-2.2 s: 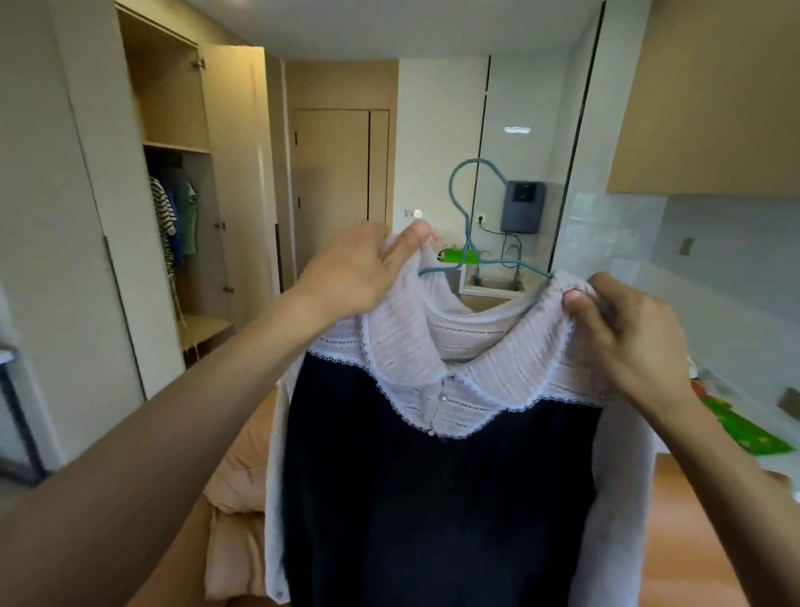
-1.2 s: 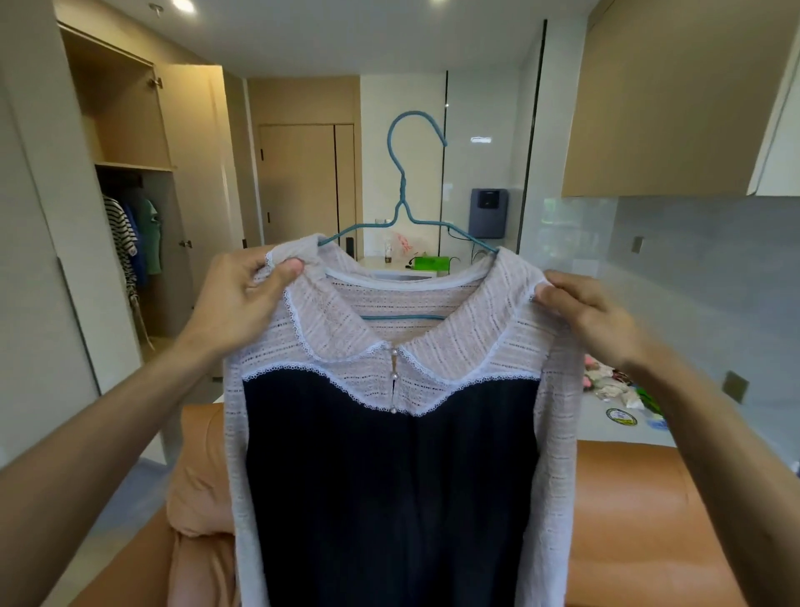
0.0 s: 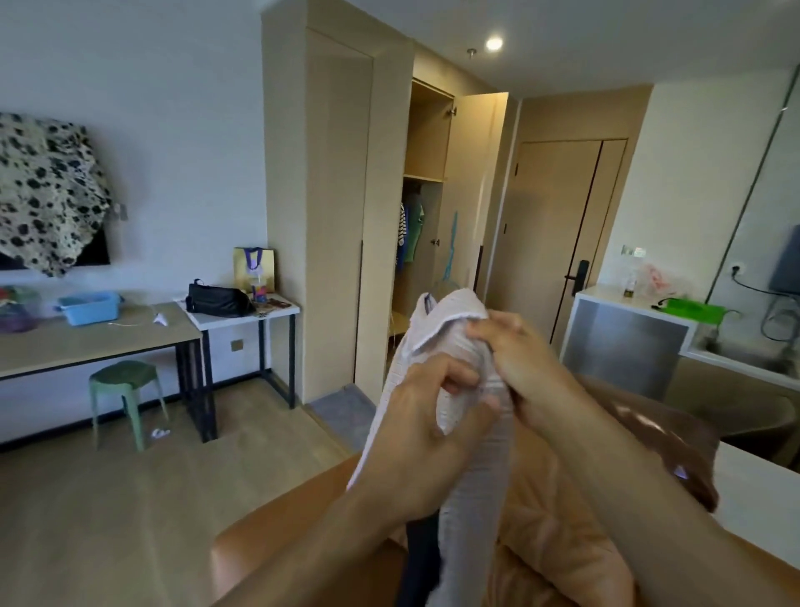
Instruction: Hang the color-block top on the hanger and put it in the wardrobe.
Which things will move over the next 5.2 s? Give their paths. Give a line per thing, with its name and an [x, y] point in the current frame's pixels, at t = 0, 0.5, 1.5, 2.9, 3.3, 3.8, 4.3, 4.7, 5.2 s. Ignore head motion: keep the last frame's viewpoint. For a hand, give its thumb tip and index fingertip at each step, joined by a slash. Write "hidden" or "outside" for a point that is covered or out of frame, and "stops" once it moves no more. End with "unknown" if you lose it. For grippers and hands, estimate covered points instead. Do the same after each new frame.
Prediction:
black and cream color-block top: [452, 488] [301, 367] [111, 322] [313, 273] [363, 267] [413, 268] [444, 260] [444, 252] [430, 238]
blue wire hanger: [448, 269] [184, 82] [100, 185] [313, 211] [364, 212] [414, 217] [440, 218] [437, 217] [426, 209]
left hand: [493, 396]/[483, 379] [139, 280]/[143, 295] [47, 234]/[62, 242] [298, 231]/[301, 236] [348, 224]/[352, 230] [403, 231]/[406, 235] [428, 232]/[431, 234] [429, 229]/[431, 231] [418, 222]/[419, 224]
right hand: [464, 328]/[455, 325] [258, 146]/[255, 149] [112, 218]/[121, 230] [308, 226]/[311, 236] [360, 225]/[358, 231] [413, 228]/[412, 233] [444, 227]/[442, 232] [445, 228]/[443, 230] [432, 218]/[430, 219]

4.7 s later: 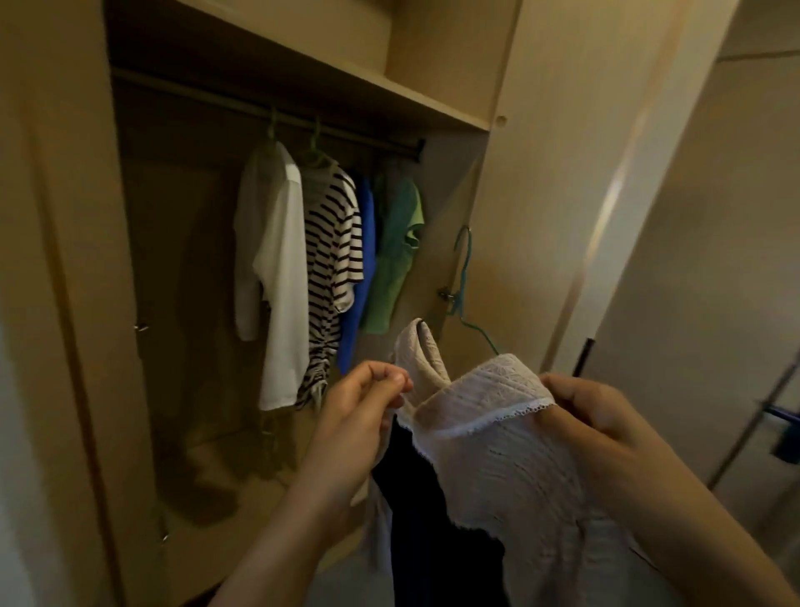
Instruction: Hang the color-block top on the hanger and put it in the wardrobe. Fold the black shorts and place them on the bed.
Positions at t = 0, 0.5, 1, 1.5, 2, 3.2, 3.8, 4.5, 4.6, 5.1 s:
black and cream color-block top: [481, 513] [412, 364] [298, 276] [211, 235] [214, 248] [350, 288] hidden hidden hidden hidden
blue wire hanger: [460, 300] [400, 217] [288, 125] [202, 88] [194, 121] hidden hidden hidden hidden hidden
left hand: [394, 373]/[411, 383] [346, 291]/[359, 297] [285, 207]/[291, 213] [211, 139]/[221, 146] [205, 166]/[215, 172] [308, 390]/[306, 396] unknown
right hand: [520, 396]/[502, 417] [431, 269]/[422, 276] [295, 157]/[291, 164] [207, 112]/[210, 119] [205, 147]/[207, 158] [264, 326]/[261, 315] unknown

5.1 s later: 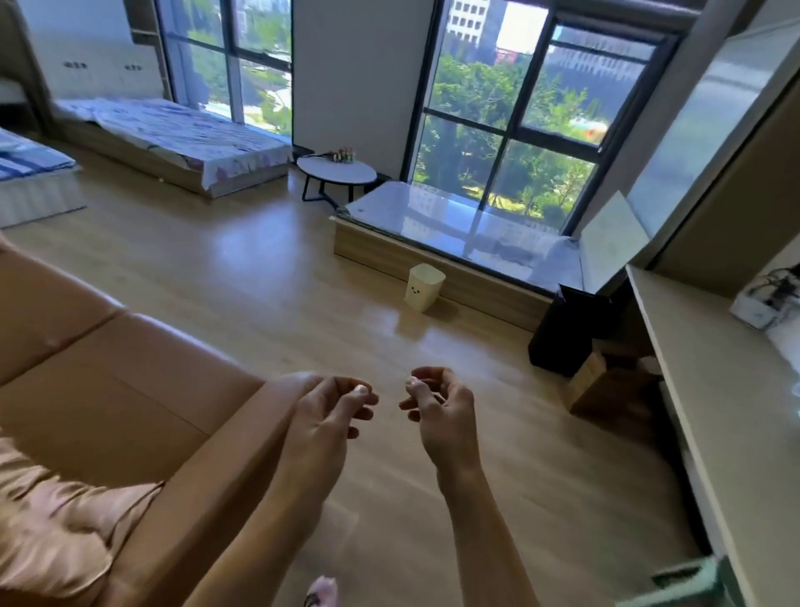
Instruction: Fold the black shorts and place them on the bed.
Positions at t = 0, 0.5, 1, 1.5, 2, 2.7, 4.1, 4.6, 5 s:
left hand: [360, 387]/[374, 390] [386, 226]/[395, 229] [367, 176]/[373, 178] [307, 141]/[312, 144] [236, 108]/[242, 111] [130, 73]/[134, 82] outside outside outside
right hand: [413, 377]/[412, 375] [411, 231]/[410, 230] [383, 177]/[382, 176] [316, 146]/[316, 147] [243, 118]/[242, 117] [137, 85]/[136, 83] outside outside outside

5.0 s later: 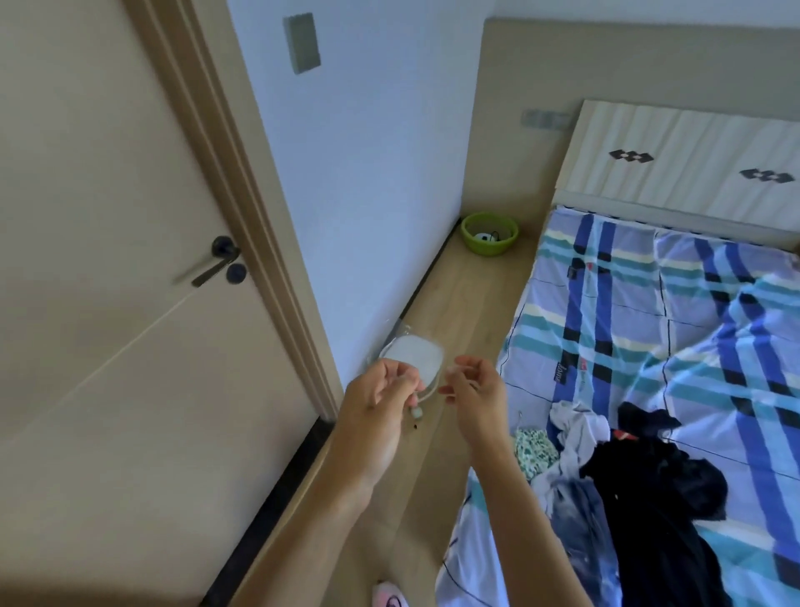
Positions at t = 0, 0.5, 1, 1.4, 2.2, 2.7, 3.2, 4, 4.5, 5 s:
black shorts: [646, 421] [646, 421] [646, 421] [646, 421] [646, 421] [646, 421] [646, 421] [639, 383] [592, 344] [583, 347]
left hand: [415, 375]/[426, 388] [504, 234]/[504, 248] [607, 228]/[604, 241] [661, 227]/[655, 235] [631, 346]/[627, 346] [616, 382]/[614, 388] [607, 387]/[603, 388] [593, 351]/[591, 351] [590, 329]/[604, 329] [591, 332]/[605, 337]
right hand: [453, 371]/[454, 363] [536, 288]/[540, 284] [626, 288]/[634, 289] [671, 279]/[678, 282] [645, 373]/[653, 377] [634, 403]/[641, 408] [622, 405]/[629, 410] [631, 381]/[645, 381] [605, 342]/[622, 340] [581, 334]/[601, 342]

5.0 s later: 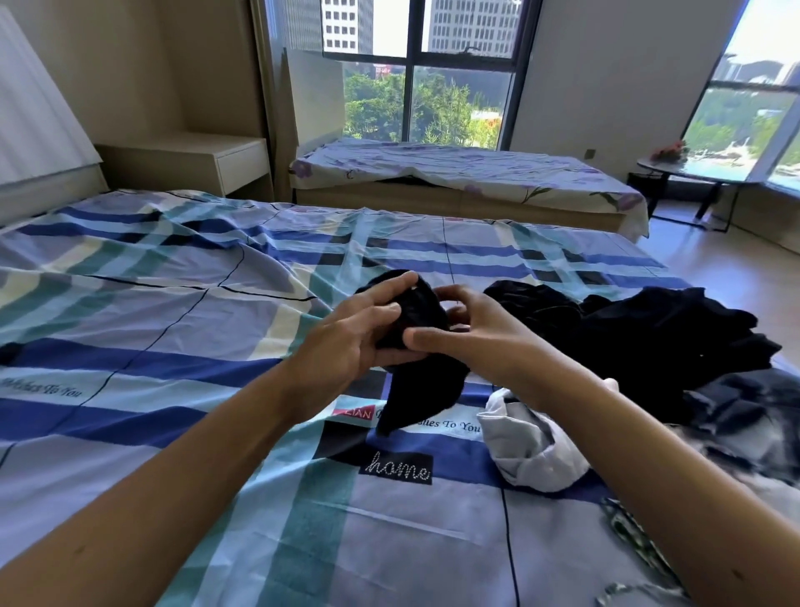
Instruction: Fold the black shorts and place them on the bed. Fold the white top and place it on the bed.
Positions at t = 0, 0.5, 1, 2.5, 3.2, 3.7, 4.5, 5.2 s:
black shorts: [419, 357] [420, 398] [383, 364] [351, 349] [365, 433] [312, 409] [139, 434] [193, 427]
left hand: [397, 311]/[421, 279] [377, 354]/[369, 333] [336, 314]/[333, 316] [345, 372]/[349, 334] [348, 426]/[333, 419] [313, 399]/[309, 389] [160, 421]/[179, 396] [390, 415]/[388, 408]
right hand: [404, 338]/[419, 303] [442, 335]/[414, 325] [442, 312]/[447, 305] [389, 367]/[392, 330] [396, 413]/[419, 384] [366, 402]/[389, 370] [179, 449]/[192, 398] [438, 386]/[454, 325]

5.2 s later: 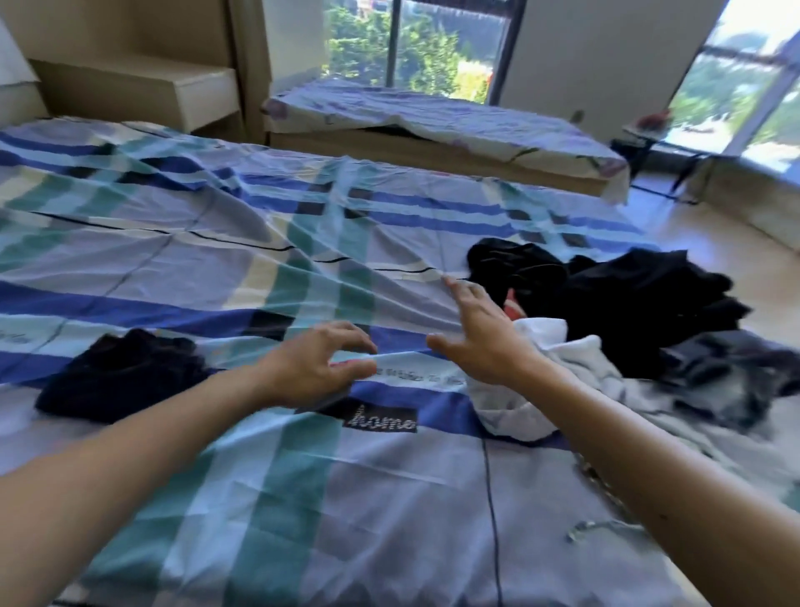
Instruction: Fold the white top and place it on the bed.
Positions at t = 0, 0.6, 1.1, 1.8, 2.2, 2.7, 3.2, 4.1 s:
white long-sleeved top: [519, 400] [527, 382] [490, 327] [362, 274] [374, 342] [346, 361] [377, 383] [394, 337]
second white garment: [700, 444] [700, 444] [700, 444] [508, 383] [544, 302] [630, 303] [610, 369] [610, 369]
left hand: [380, 364]/[375, 359] [465, 395]/[461, 377] [518, 363]/[511, 331] [323, 201]/[330, 203] [294, 212]/[284, 208] [254, 252]/[247, 228] [347, 409]/[366, 336] [388, 318]/[376, 283]
right hand: [428, 337]/[445, 277] [557, 345]/[573, 361] [479, 289]/[470, 286] [474, 365]/[490, 363] [528, 244]/[556, 229] [701, 250]/[721, 227] [527, 329]/[559, 274] [429, 266]/[429, 290]

